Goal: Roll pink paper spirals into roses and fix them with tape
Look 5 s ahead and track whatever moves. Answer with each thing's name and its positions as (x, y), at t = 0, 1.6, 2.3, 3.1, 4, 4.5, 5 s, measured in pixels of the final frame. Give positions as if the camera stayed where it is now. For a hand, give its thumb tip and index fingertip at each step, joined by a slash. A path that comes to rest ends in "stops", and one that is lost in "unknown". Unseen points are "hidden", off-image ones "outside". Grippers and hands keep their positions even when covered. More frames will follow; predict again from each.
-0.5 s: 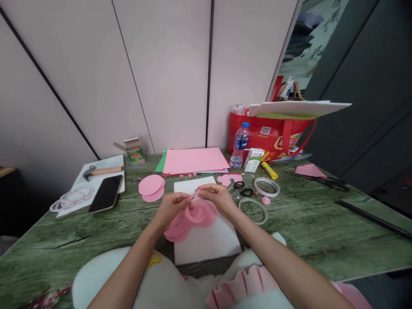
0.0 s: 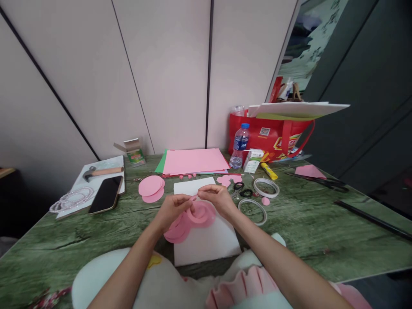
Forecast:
pink paper spiral rose: (196, 203) (195, 202) (194, 201) (194, 194) (193, 194) (190, 201) (191, 201)

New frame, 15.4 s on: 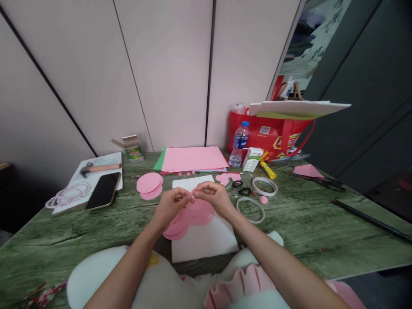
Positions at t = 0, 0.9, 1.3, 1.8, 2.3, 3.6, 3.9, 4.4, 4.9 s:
right hand: (196, 195)/(198, 191) (198, 193)/(196, 189) (197, 193)/(195, 189) (196, 194)/(196, 190) (195, 200)/(199, 193) (192, 201)/(195, 190) (192, 199)/(192, 201) (196, 196)/(196, 190) (196, 193)/(201, 186)

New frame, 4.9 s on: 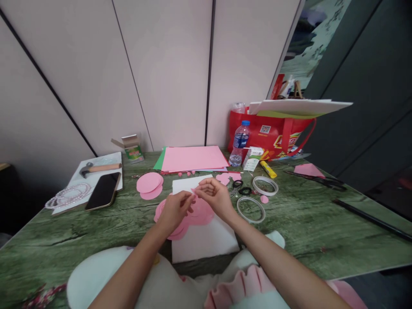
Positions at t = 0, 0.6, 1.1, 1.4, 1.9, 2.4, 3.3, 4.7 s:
pink paper spiral rose: (194, 192) (193, 196) (192, 193) (191, 193) (190, 195) (188, 197) (186, 202) (188, 196)
left hand: (194, 197)/(197, 201) (195, 197)/(195, 206) (198, 199)/(195, 195) (197, 195)/(193, 194) (195, 198)/(192, 198) (190, 202)/(191, 200) (182, 209)/(186, 209) (191, 197)/(190, 200)
right hand: (197, 193)/(201, 186) (195, 202)/(193, 190) (194, 195)/(196, 186) (194, 194)/(196, 186) (194, 195)/(192, 194) (191, 198)/(185, 198) (189, 202)/(185, 205) (192, 196)/(188, 195)

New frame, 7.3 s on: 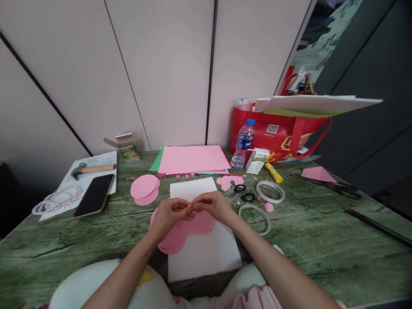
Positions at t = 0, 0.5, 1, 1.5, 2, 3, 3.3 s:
left hand: (195, 209)/(193, 208) (195, 207)/(192, 208) (194, 207)/(191, 207) (194, 207)/(191, 202) (194, 205)/(191, 200) stops

